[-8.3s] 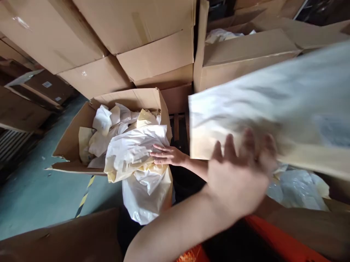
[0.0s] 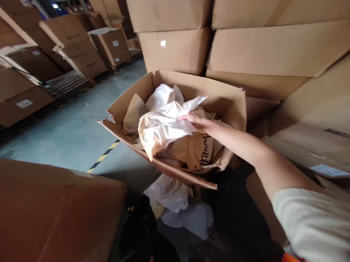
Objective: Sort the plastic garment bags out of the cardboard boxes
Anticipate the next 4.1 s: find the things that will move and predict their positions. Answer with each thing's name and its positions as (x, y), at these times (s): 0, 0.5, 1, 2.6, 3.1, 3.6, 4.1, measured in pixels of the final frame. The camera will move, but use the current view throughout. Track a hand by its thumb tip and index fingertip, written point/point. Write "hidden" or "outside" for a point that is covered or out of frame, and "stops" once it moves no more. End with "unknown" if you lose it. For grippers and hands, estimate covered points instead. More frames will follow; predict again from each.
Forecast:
bunch of white and yellow plastic bags: (165, 127) (192, 140) (241, 162) (232, 157) (238, 159) (241, 158) (243, 159)
translucent yellow bag with black lettering: hidden hidden (211, 204) hidden hidden outside outside

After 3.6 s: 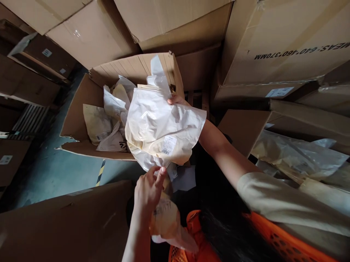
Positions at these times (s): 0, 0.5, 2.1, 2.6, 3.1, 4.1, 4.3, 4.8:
bunch of white and yellow plastic bags: (163, 127) (162, 128) (164, 116) (157, 122) (153, 121) (145, 140) (142, 151) (135, 165)
small white and yellow plastic bag: hidden hidden hidden hidden (140, 205) (133, 233) (129, 242) outside
left hand: (163, 166)/(164, 173) (154, 162)/(160, 181) unknown
right hand: (167, 103)/(161, 102) (165, 95)/(160, 102) (189, 81)/(174, 95) (166, 92)/(168, 97) (176, 114)/(184, 105) (168, 139)/(175, 142) (168, 147)/(175, 152) (161, 151)/(159, 146)

